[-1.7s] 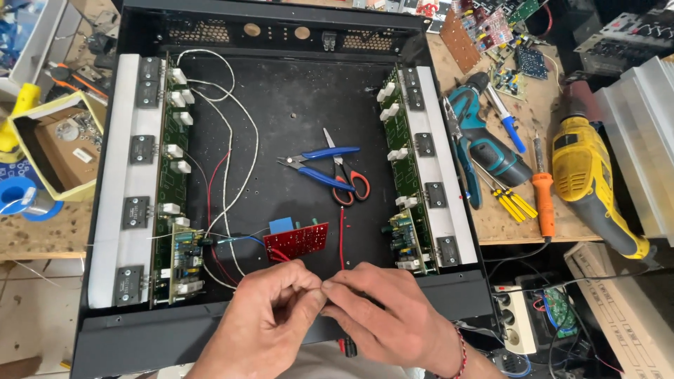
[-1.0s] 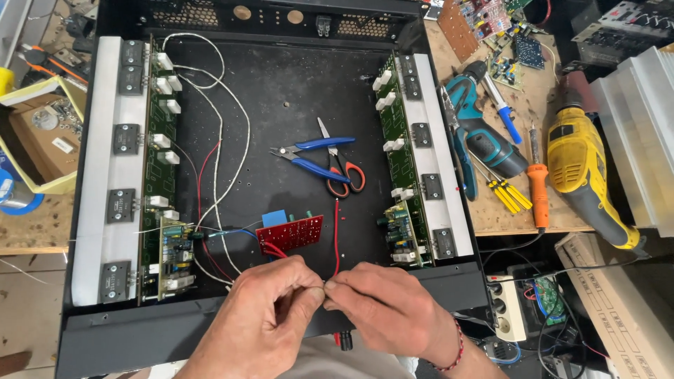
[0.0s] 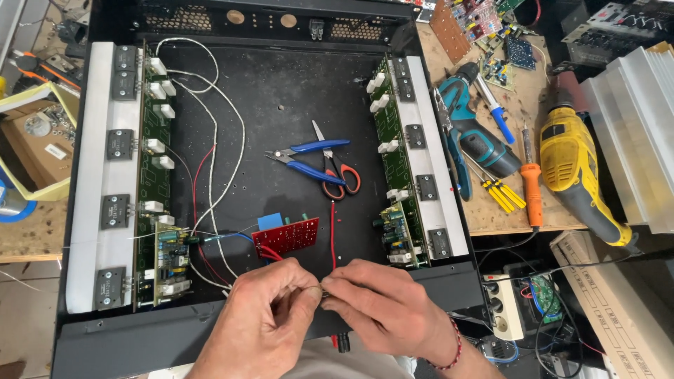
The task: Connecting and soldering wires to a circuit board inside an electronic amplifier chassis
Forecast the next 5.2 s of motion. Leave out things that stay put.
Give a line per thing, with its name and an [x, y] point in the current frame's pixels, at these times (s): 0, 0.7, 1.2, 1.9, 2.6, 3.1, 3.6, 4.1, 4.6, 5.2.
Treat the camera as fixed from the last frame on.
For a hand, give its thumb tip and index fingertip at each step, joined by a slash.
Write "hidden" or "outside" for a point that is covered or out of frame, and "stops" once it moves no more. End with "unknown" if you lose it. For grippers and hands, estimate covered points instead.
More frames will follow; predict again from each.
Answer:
red circuit board with blue relays: [285, 236] [285, 236] [270, 243] [248, 332] [281, 331] [281, 334] [288, 331] [293, 330] [297, 327] [309, 323]
small thin wire lead: [319, 288] [258, 253] [246, 271] hidden hidden hidden hidden hidden hidden hidden
left hand: [315, 289]/[309, 314] [245, 256]/[247, 268] [228, 270]/[233, 286] [270, 369]/outside [289, 352]/[281, 358] [287, 361]/[289, 362] [291, 359]/[292, 364] [286, 354]/[295, 351] [285, 353]/[297, 359] [287, 356]/[302, 372]
right hand: [331, 302]/[329, 285] [333, 251]/[330, 216] [310, 239]/[289, 227] [322, 331]/[299, 331] [321, 318]/[305, 307] [321, 324]/[301, 312] [322, 322]/[303, 311] [324, 320]/[306, 308] [327, 320]/[308, 311] [329, 322]/[315, 317]

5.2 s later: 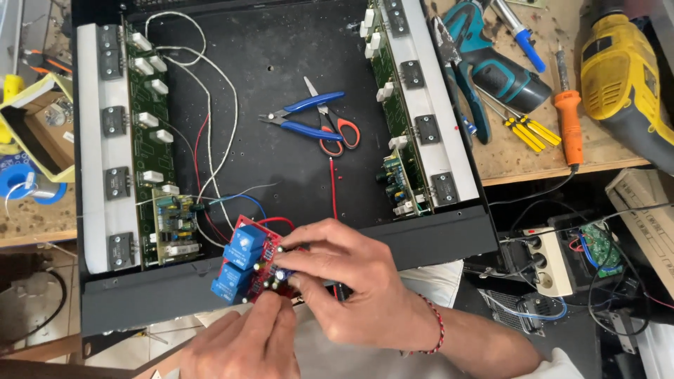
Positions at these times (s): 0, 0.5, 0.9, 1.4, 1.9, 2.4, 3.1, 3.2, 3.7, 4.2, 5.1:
left hand: [260, 303]/[281, 319] [265, 305]/[277, 297] [266, 294]/[275, 298] [257, 257]/[258, 277] [263, 255]/[264, 277] [254, 253]/[264, 253] [250, 255]/[252, 246] [249, 257]/[253, 247] [253, 259]/[255, 248] [255, 257]/[251, 253] [256, 260]/[251, 239]
right hand: [298, 269]/[277, 263] [295, 264]/[274, 257] [294, 261]/[274, 250] [292, 266]/[274, 245] [266, 261]/[251, 259] [268, 249]/[264, 251] [263, 251]/[257, 249] [262, 253]/[255, 252] [267, 253]/[256, 255] [269, 256]/[259, 255] [272, 248]/[268, 247]

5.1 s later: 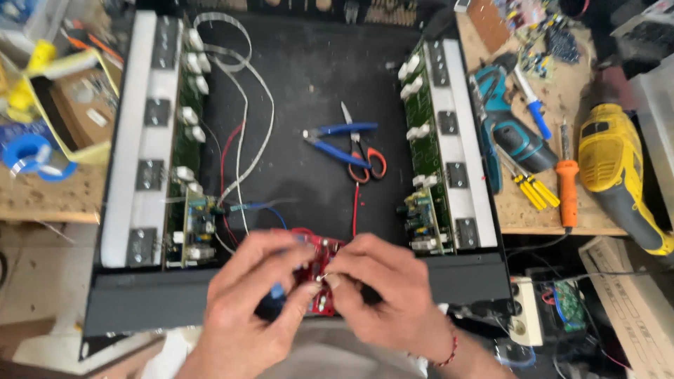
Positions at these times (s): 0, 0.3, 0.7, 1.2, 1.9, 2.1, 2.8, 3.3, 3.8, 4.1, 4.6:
red circuit board with blue relays: [307, 276] [307, 270] [307, 272] [306, 277] [314, 291] [313, 292] [321, 300] [322, 298] [324, 288] [325, 288] [318, 283]
left hand: [311, 280]/[310, 258] [313, 306]/[315, 283] [307, 311]/[301, 282] [282, 305]/[324, 251] [274, 313]/[316, 281] [277, 312]/[315, 284] [269, 319]/[325, 288] [273, 320]/[334, 282] [282, 317]/[329, 271] [290, 316]/[331, 270] [293, 317]/[332, 264]
right hand: [334, 271]/[329, 269] [346, 279]/[340, 280] [341, 287]/[335, 285] [345, 296]/[335, 294] [351, 316]/[341, 310] [349, 313]/[341, 310] [349, 318]/[343, 316] [342, 320]/[338, 315] [348, 313]/[341, 308] [345, 320]/[340, 313] [341, 309]/[340, 305]

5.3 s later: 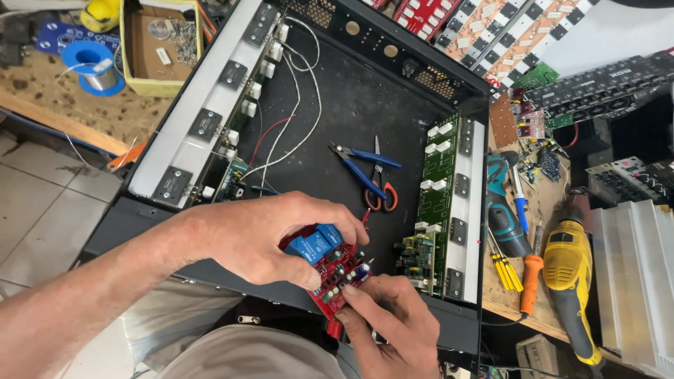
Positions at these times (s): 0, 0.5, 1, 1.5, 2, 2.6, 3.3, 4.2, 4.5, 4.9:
red circuit board with blue relays: [330, 265] [331, 256] [335, 245] [335, 238] [340, 210] [337, 211] [338, 214] [341, 209] stops
left hand: [319, 283]/[360, 246] [322, 264]/[351, 242] [323, 241]/[348, 231] [325, 235]/[353, 228] [346, 181]/[357, 209] [355, 188]/[353, 218] [343, 192]/[334, 217] [326, 182]/[325, 184] [111, 26]/[122, 4] [174, 126]/[187, 97]
right hand: [343, 307]/[345, 284] [346, 291]/[348, 273] [353, 270]/[352, 249] [358, 267]/[361, 241] [376, 242]/[386, 206] [361, 227]/[366, 232] [369, 229]/[375, 233] [536, 292]/[551, 301] unknown

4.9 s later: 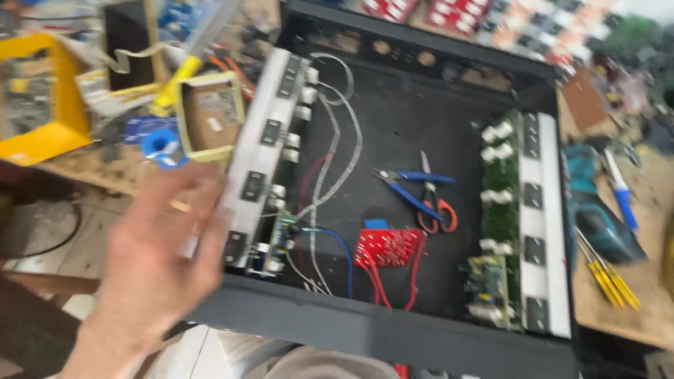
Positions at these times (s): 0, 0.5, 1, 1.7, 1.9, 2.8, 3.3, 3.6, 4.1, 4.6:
orange soldering iron: [655, 309] [632, 320] [546, 276] [525, 275] stops
length of silver solder wire: [276, 216] [274, 216] [363, 255] [374, 254] stops
left hand: [224, 212]/[231, 184] [339, 240]/[339, 235] [356, 262]/[383, 252] [378, 262]/[387, 261] [378, 259]/[386, 263] stops

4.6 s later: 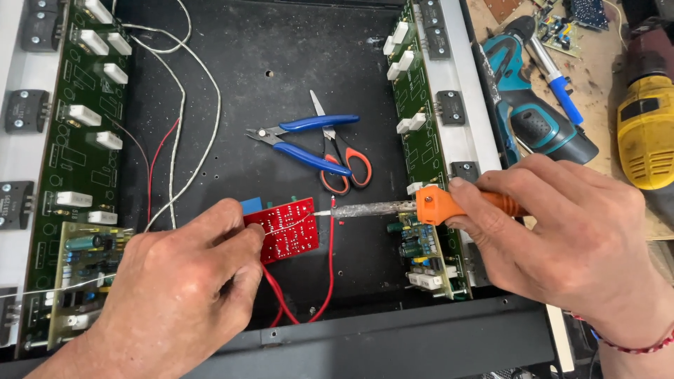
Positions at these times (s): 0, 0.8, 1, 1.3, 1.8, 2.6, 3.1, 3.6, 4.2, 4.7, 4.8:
red circuit board with blue relays: [279, 230] [279, 230] [279, 231] [289, 234] [295, 231] [298, 231] [300, 232] [297, 231] [292, 233] stops
orange soldering iron: [435, 205] [447, 204] [487, 185] [503, 187] [493, 195] [488, 198] [487, 197] [487, 197] [490, 204] [455, 223] [455, 223]
length of silver solder wire: [261, 235] [258, 234] [248, 210] [276, 184] [271, 186] [272, 190] [272, 190] [269, 189] [243, 183] [273, 206] [271, 212]
left hand: [243, 248]/[248, 257] [250, 250]/[265, 244] [272, 240]/[275, 205] [277, 228]/[299, 202] [285, 215]/[304, 201] [292, 214]/[304, 213] [290, 212]/[316, 196] [290, 212]/[314, 191] [271, 193]/[290, 161] [261, 218]/[293, 207] [261, 229]/[291, 220]
right hand: [456, 203]/[451, 184] [470, 207]/[469, 184] [517, 202]/[520, 166] [529, 200]/[538, 173] [514, 205]/[524, 189] [510, 209]/[517, 193] [509, 209]/[514, 191] [508, 207]/[514, 190] [516, 219]/[521, 192] [471, 227]/[481, 210] [472, 226]/[481, 210]

